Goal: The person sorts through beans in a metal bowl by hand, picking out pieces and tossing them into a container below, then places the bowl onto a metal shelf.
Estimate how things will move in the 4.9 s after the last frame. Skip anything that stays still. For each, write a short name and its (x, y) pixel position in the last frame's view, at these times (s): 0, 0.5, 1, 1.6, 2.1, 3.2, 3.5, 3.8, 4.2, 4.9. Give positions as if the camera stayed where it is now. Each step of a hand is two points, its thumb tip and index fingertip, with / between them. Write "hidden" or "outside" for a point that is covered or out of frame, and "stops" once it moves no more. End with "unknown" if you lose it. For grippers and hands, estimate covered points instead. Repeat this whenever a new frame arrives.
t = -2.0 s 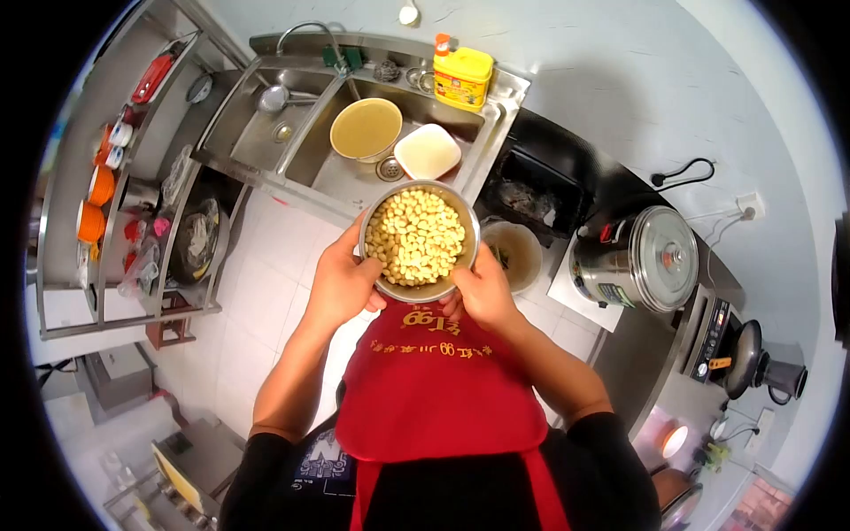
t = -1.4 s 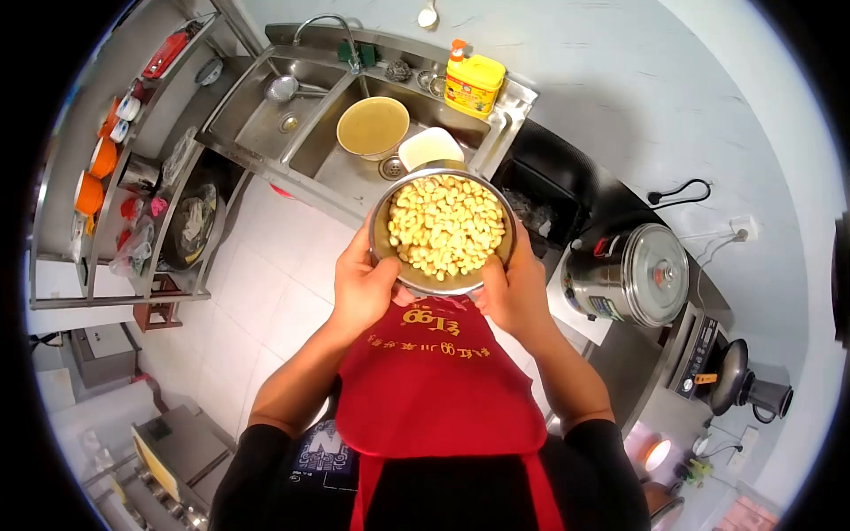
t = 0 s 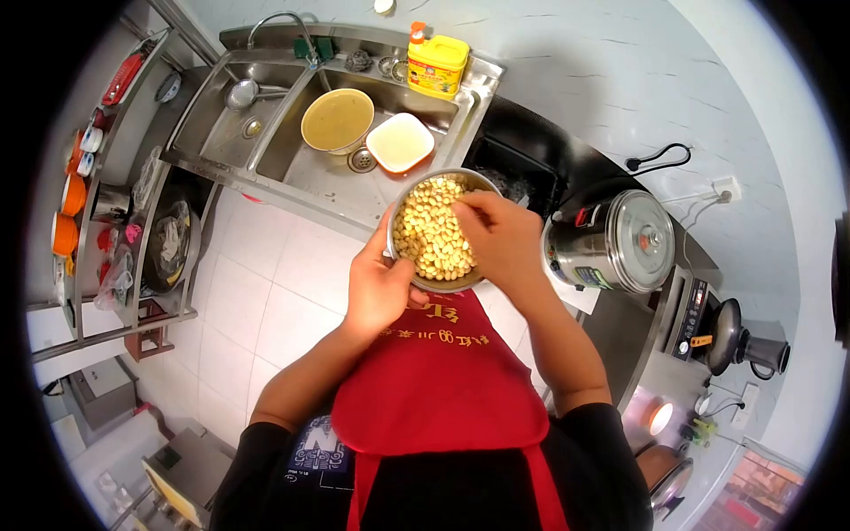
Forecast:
metal bowl of yellow beans: (445, 231) (448, 225) (448, 229) (447, 228) (450, 228) (431, 204) (462, 229) (482, 234) (484, 224) (462, 216)
left hand: (407, 265)/(396, 209) (405, 257)/(399, 208) (408, 262)/(395, 205) (408, 260)/(398, 206) (410, 258)/(403, 207) (396, 233)/(392, 200) (429, 256)/(425, 219) (442, 261)/(438, 220) (433, 254)/(427, 204) (421, 250)/(409, 204)
right hand: (458, 207)/(462, 204) (550, 220)/(555, 209) (479, 222)/(478, 218) (485, 217)/(485, 214) (486, 215)/(486, 215) (536, 230)/(540, 236) (495, 250)/(497, 230) (520, 263)/(525, 230) (528, 259)/(538, 216) (508, 242)/(513, 202)

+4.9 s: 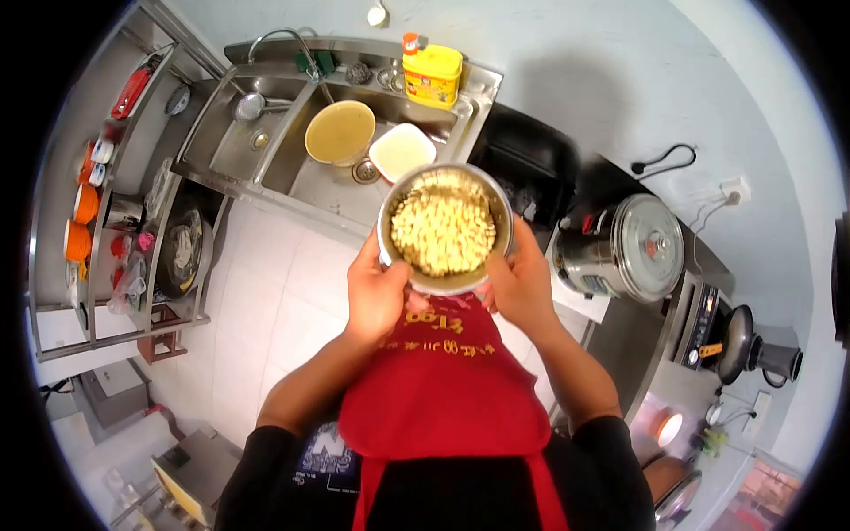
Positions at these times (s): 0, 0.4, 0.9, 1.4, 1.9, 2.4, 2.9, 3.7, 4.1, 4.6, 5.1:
metal bowl of yellow beans: (445, 228) (410, 234) (364, 263) (230, 321) (150, 358) (151, 353) (153, 362) (158, 374) stops
left hand: (404, 263)/(395, 218) (382, 277)/(365, 232) (360, 311)/(334, 271) (258, 352)/(234, 322) (192, 377)/(177, 368) (198, 370)/(182, 370) (198, 372)/(178, 369) (197, 371)/(176, 371) (198, 371)/(175, 374) (197, 369)/(174, 368) (197, 369)/(175, 364)
right hand: (491, 254)/(498, 213) (466, 248)/(465, 211) (426, 262)/(417, 225) (294, 307)/(289, 269) (188, 325)/(181, 304) (187, 315)/(176, 298) (180, 321)/(175, 325) (175, 325)/(168, 330) (167, 328)/(164, 330) stops

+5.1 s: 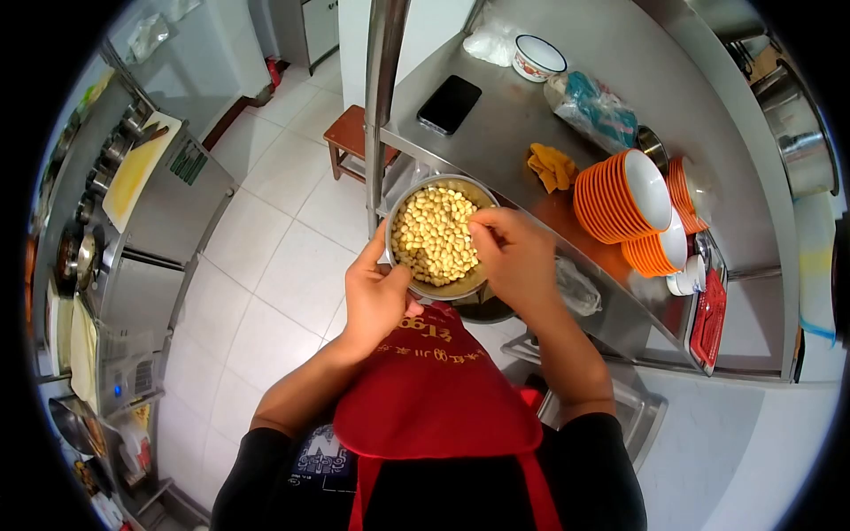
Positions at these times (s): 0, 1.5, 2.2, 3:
metal bowl of yellow beans: (444, 236) (546, 129) (493, 200) hidden
left hand: (402, 271)/(396, 221) (475, 143)/(454, 120) (327, 481)/(309, 469) outside
right hand: (474, 233)/(480, 228) (509, 333)/(498, 332) (317, 456)/(309, 448) outside

